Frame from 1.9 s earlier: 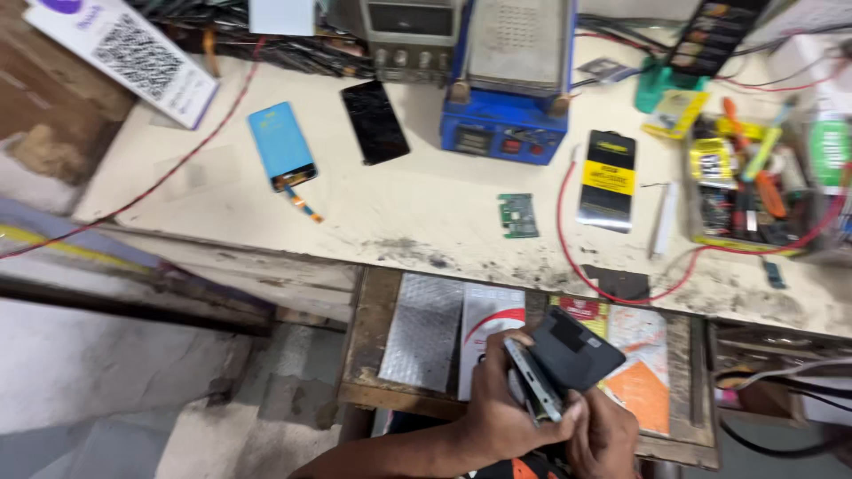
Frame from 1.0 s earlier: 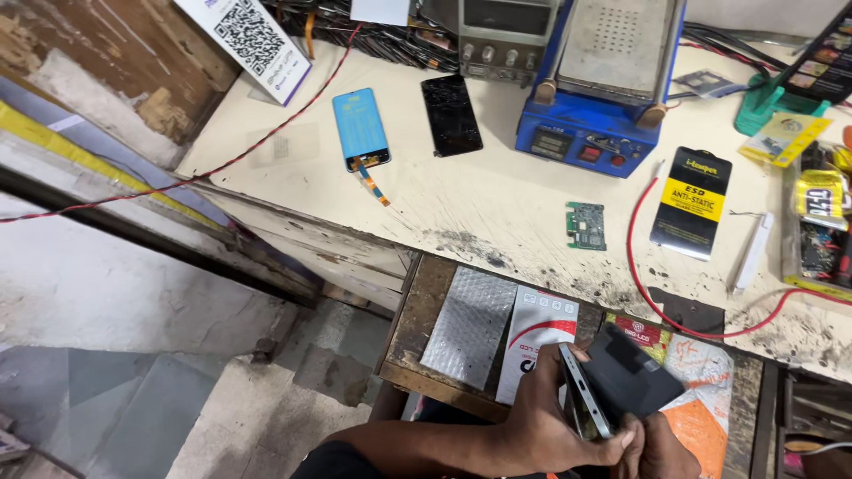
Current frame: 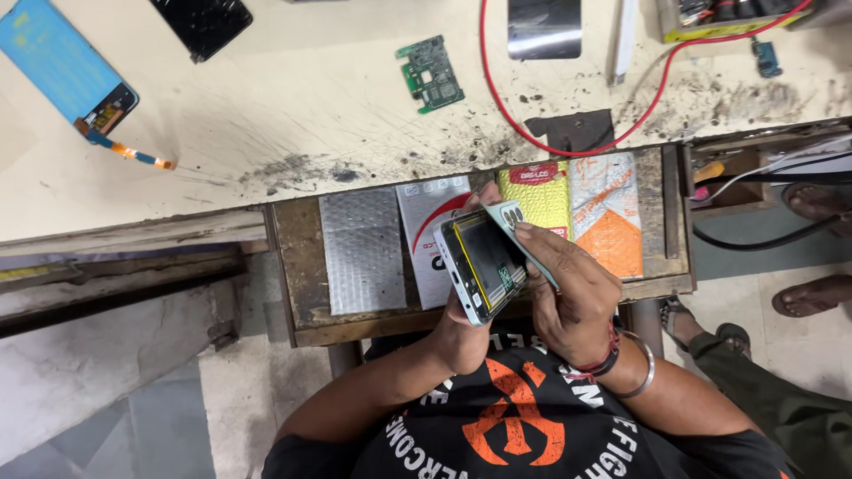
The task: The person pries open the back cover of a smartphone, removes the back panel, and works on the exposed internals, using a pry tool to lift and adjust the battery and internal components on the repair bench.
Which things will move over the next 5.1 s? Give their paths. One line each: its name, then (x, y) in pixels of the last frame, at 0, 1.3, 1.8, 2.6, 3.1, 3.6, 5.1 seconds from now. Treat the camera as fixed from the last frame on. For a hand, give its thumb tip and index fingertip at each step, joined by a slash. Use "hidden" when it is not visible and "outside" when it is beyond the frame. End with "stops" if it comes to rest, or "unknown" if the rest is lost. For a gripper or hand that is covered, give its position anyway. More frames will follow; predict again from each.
smartphone body: (482, 266) (505, 294) (536, 271) (498, 281) (502, 317) (500, 329) (501, 331)
phone back cover: (522, 242) (545, 251) (528, 249) (500, 254) (501, 273) (504, 288) (519, 286)
left hand: (484, 307)/(502, 241) (559, 337)/(492, 249) (559, 324)/(582, 278) (507, 284)/(430, 181) (499, 299)/(454, 203) (494, 311)/(463, 231) (500, 325)/(469, 242)
right hand: (534, 260)/(526, 235) (538, 271)/(527, 233) (572, 346)/(617, 283) (555, 312)/(549, 288) (540, 304)/(536, 281) (553, 311)/(530, 294) (575, 294)/(553, 287)

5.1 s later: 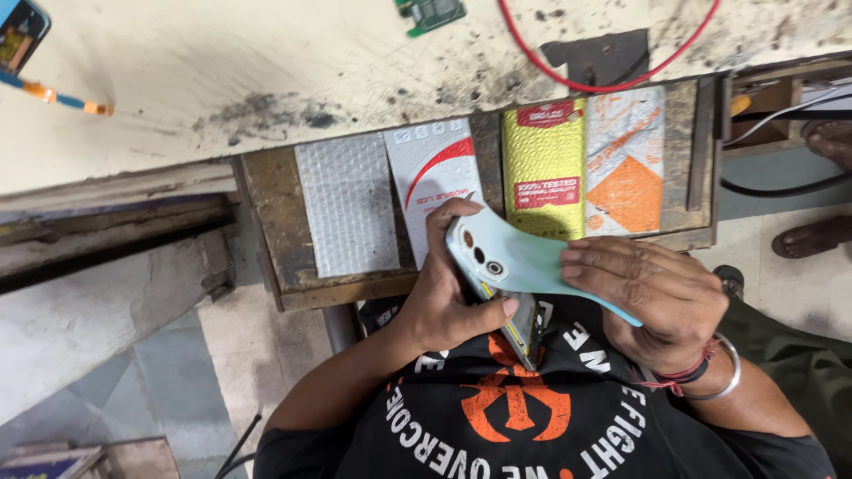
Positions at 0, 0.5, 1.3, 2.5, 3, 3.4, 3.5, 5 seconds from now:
smartphone body: (509, 311) (521, 315) (506, 321) (499, 316) (502, 321) (503, 326) (505, 328) (508, 333)
phone back cover: (532, 262) (548, 264) (572, 259) (602, 254) (613, 252) (622, 254) (625, 255) (643, 247)
left hand: (507, 304)/(472, 205) (520, 312)/(481, 212) (515, 329)/(484, 228) (514, 346)/(489, 246) (518, 351)/(496, 250) (519, 355)/(500, 253) (521, 356)/(502, 254) (521, 369)/(513, 270)
right hand: (600, 272)/(575, 265) (628, 287)/(605, 272) (655, 280)/(627, 265) (677, 253)/(660, 253) (704, 259)/(679, 249) (714, 253)/(686, 251) (715, 255)/(692, 252) (745, 259)/(721, 242)

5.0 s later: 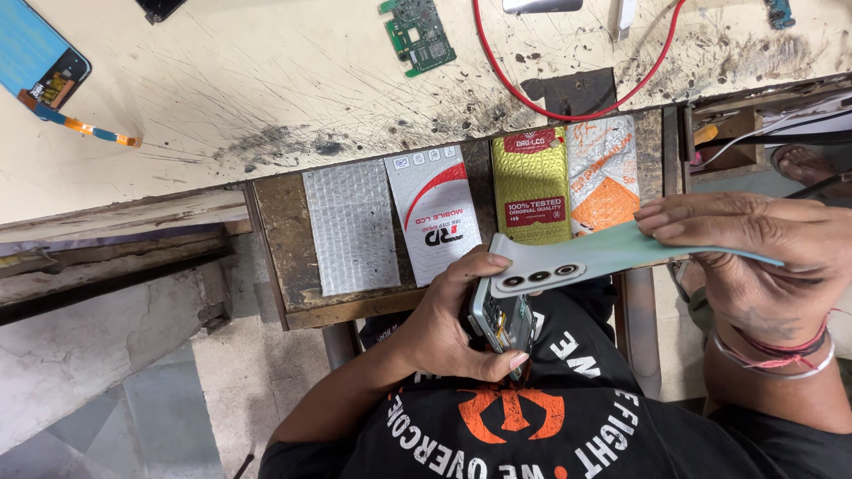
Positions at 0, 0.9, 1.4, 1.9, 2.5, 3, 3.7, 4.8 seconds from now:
smartphone body: (503, 325) (503, 317) (459, 309) (448, 302) (445, 299) (437, 262) (469, 205) (490, 205)
phone back cover: (619, 249) (638, 214) (778, 94) (651, 36) outside (425, 13) stops
left hand: (516, 360)/(505, 267) (519, 366)/(504, 278) (469, 352)/(427, 256) (458, 356)/(408, 243) (448, 359)/(397, 242) (459, 325)/(369, 213) (457, 246)/(443, 158) (471, 239)/(456, 166)
right hand: (688, 239)/(672, 230) (676, 197)/(675, 191) (791, 154)/(792, 122) (742, 27)/(727, 8) outside (481, 336)/(461, 263) (520, 238)/(500, 192) outside

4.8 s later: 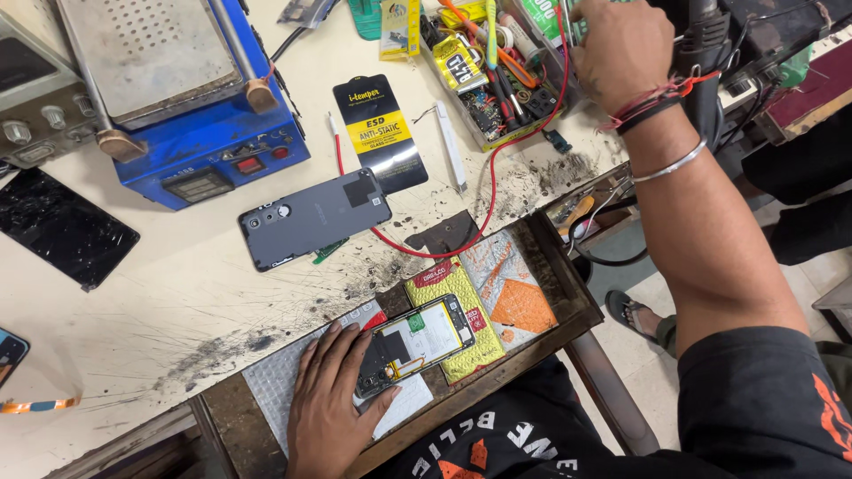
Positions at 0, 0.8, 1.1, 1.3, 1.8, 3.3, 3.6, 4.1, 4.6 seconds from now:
small dark-handled screwdriver: hidden hidden (498, 94) (491, 94) hidden (580, 280) (506, 323) (456, 313) (446, 299)
right hand: (572, 45)/(567, 14) (509, 108)/(514, 98) (504, 116)/(509, 76) (494, 118)/(499, 78) (548, 91)/(552, 98) (589, 302)/(556, 287) (513, 335)/(502, 317) (475, 319)/(458, 303) (457, 304)/(451, 292)

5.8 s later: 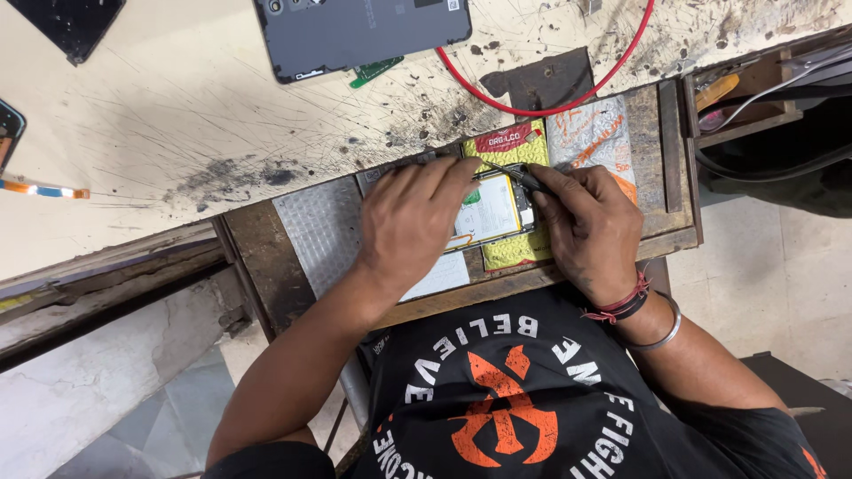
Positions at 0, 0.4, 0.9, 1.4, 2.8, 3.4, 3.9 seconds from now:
small dark-handled screwdriver: (522, 177) (530, 178) (532, 180) (570, 186) hidden hidden hidden
left hand: (477, 189)/(463, 170) (470, 180)/(472, 176) (458, 184)/(454, 193) (355, 224)/(357, 221) (403, 267)/(377, 198) (396, 274)/(368, 207) (396, 274)/(372, 210)
right hand: (537, 194)/(536, 165) (543, 195)/(543, 165) (542, 196)/(540, 168) (591, 200)/(576, 173) (528, 197)/(519, 185) (526, 193)/(526, 182) (533, 203)/(530, 187)

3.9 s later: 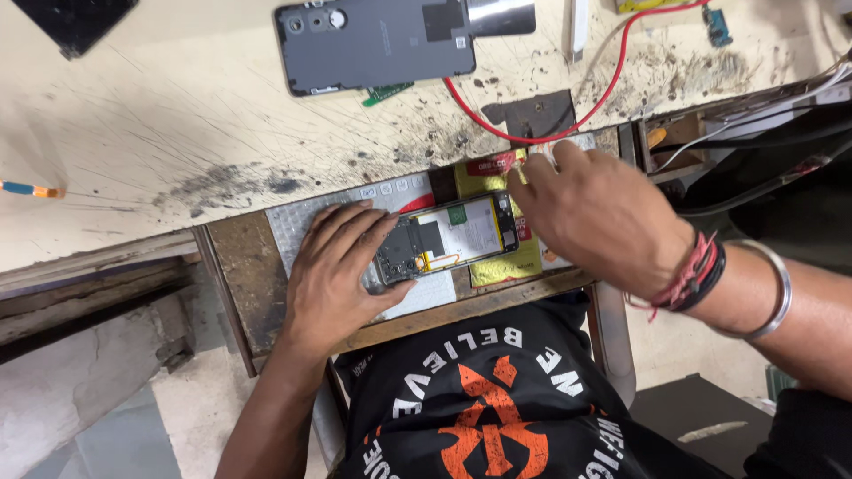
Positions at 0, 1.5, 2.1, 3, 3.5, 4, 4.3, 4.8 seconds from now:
left hand: (407, 280)/(391, 216) (495, 200)/(495, 195) (466, 222)/(481, 206) (464, 225)/(474, 215) (343, 124)/(342, 96) (355, 151)/(350, 127) (491, 238)/(488, 219) (503, 218)/(503, 197)
right hand: (546, 212)/(543, 198) (589, 206)/(555, 183) (583, 207)/(563, 189) (558, 224)/(563, 218) (557, 231)/(548, 215) (562, 224)/(545, 209) (564, 220)/(562, 209) (574, 222)/(542, 204)

